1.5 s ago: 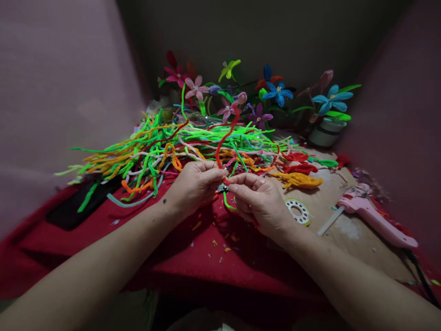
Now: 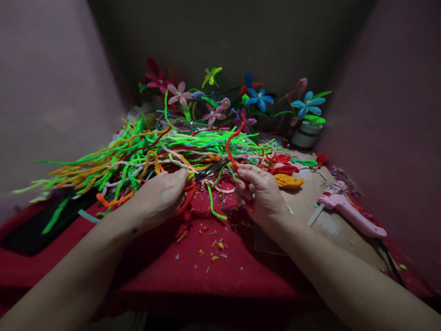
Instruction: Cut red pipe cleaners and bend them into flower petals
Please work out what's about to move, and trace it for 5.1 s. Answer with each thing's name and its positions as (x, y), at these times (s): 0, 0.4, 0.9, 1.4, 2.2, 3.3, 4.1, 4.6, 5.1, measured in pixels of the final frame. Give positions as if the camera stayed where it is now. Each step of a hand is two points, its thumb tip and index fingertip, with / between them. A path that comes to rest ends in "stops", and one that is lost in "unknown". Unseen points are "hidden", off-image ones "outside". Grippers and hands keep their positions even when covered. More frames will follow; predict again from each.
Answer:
red pipe cleaner: (228, 147) (229, 145) (227, 146) (222, 144) (226, 147) (191, 143) (174, 169) (168, 181) (161, 189)
scissors with red and yellow handles: (198, 177) (202, 182) (202, 182) (201, 182) (202, 183) (205, 201) stops
left hand: (183, 187)/(182, 191) (185, 191)/(186, 197) (186, 190)/(187, 191) (181, 192)/(187, 191) (185, 190)/(186, 194) (213, 182)/(216, 180) (163, 147)/(167, 148) (152, 145)/(151, 145) (136, 140)/(132, 138)
right hand: (238, 172)/(239, 169) (235, 173)/(237, 172) (232, 175)/(237, 176) (231, 179)/(234, 177) (231, 178)/(237, 179) (215, 186)/(216, 193) (199, 207)/(198, 217) (192, 219)/(194, 233) (193, 238)/(189, 254)

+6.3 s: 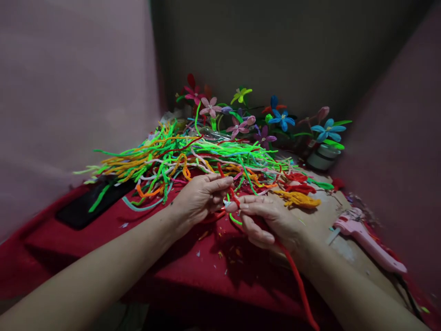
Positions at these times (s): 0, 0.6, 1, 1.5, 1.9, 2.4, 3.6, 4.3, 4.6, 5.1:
red pipe cleaner: (277, 243) (257, 254) (251, 256) (251, 257) (256, 257) (277, 257) (297, 252) (296, 255) (299, 254) (312, 254)
scissors with red and yellow handles: (227, 205) (227, 205) (227, 205) (227, 205) (227, 205) (227, 205) (224, 183) (227, 184) stops
left hand: (234, 181)/(227, 186) (238, 183)/(231, 195) (239, 185)/(231, 194) (241, 189)/(238, 188) (241, 188)/(233, 192) (242, 188)/(232, 195) (211, 191)/(227, 180) (210, 187)/(224, 176) (213, 187)/(225, 177) (216, 191)/(227, 178)
right hand: (239, 207)/(228, 209) (238, 203)/(240, 209) (233, 209)/(235, 214) (240, 203)/(237, 210) (237, 202)/(237, 204) (238, 200)/(238, 207) (263, 182)/(262, 182) (260, 185)/(260, 185) (259, 185)/(260, 186) (260, 186)/(264, 190)

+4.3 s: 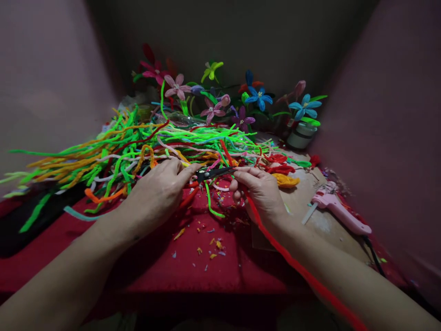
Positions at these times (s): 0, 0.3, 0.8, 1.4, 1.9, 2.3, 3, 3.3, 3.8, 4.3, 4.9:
red pipe cleaner: (274, 241) (277, 239) (289, 237) (280, 243) (274, 246) (261, 243) (290, 233) (289, 235) (290, 230) (249, 242) (248, 240)
scissors with red and yellow handles: (202, 176) (203, 175) (205, 176) (205, 179) stops
left hand: (180, 181)/(198, 167) (183, 181)/(198, 167) (188, 185)/(200, 169) (191, 188)/(203, 168) (191, 189)/(204, 169) (189, 186)/(202, 167) (189, 195)/(204, 176) (193, 194)/(205, 174) (190, 195)/(203, 175) (195, 195)/(207, 172) (191, 193)/(206, 171)
right hand: (235, 172)/(236, 173) (235, 173)/(236, 173) (235, 173)/(240, 177) (231, 179)/(237, 185) (231, 179)/(232, 179) (230, 180)/(232, 181) (232, 180)/(238, 183) (231, 182)/(237, 186) (229, 183)/(234, 186) (232, 180)/(234, 178) (232, 179)/(236, 183)

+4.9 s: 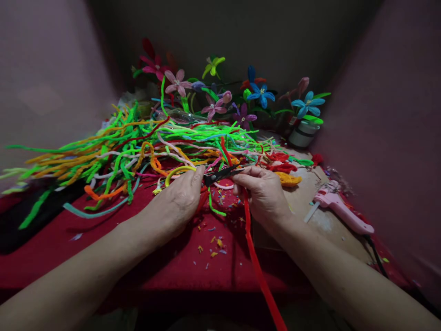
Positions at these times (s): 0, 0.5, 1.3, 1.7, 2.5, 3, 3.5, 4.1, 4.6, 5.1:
red pipe cleaner: (249, 239) (257, 239) (259, 236) (256, 244) (274, 244) (266, 255) (206, 190) (197, 189) (193, 158) (202, 159)
scissors with red and yellow handles: (207, 179) (208, 181) (200, 187) (194, 192) stops
right hand: (234, 177)/(238, 181) (235, 177)/(242, 180) (237, 165)/(240, 170) (218, 184)/(219, 192) (212, 197)/(219, 204) (210, 200)/(220, 205) (209, 199)/(215, 204) (203, 204)/(205, 212) (217, 187)/(210, 192) (228, 174)/(221, 167)

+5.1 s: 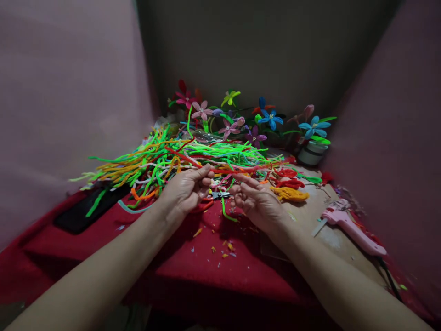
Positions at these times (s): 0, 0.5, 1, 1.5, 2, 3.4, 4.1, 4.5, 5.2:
red pipe cleaner: (220, 171) (234, 189) (234, 192) (229, 175) (227, 175) (226, 174) (229, 182) (229, 178) (235, 179)
left hand: (211, 168)/(212, 170) (236, 185)/(233, 190) (238, 184)/(234, 191) (237, 185)/(232, 191) (235, 183)/(234, 182) (237, 180)/(228, 189) (236, 176)/(227, 180) (240, 183)/(232, 186) (238, 185)/(237, 184)
right hand: (240, 184)/(235, 178) (238, 184)/(239, 193) (228, 200)/(228, 212) (230, 196)/(223, 203) (235, 190)/(236, 194) (232, 193)/(235, 196) (231, 191)/(231, 199) (231, 191)/(231, 198) (236, 191)/(235, 194)

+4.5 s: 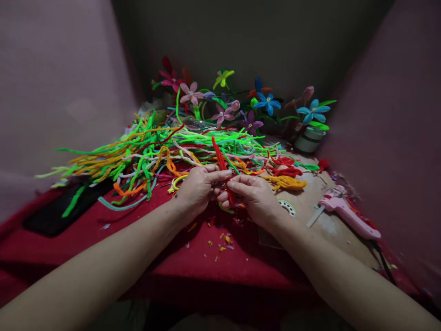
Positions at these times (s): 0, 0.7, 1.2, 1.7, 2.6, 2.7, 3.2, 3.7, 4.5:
red pipe cleaner: (224, 169) (230, 170) (235, 175) (217, 195) (235, 171) (234, 167) (237, 175) (226, 185) (231, 201)
left hand: (236, 174)/(227, 177) (233, 176)/(233, 175) (233, 185)/(231, 189) (232, 189)/(217, 194) (236, 178)/(225, 186) (235, 172)/(225, 182) (231, 176)/(226, 184) (227, 180)/(219, 190) (231, 181)/(225, 185)
right hand: (226, 183)/(227, 190) (231, 183)/(231, 185) (231, 188)/(234, 193) (234, 198)/(231, 203) (233, 187)/(230, 196) (232, 183)/(232, 193) (230, 184)/(230, 193) (229, 186)/(226, 193) (224, 186)/(226, 192)

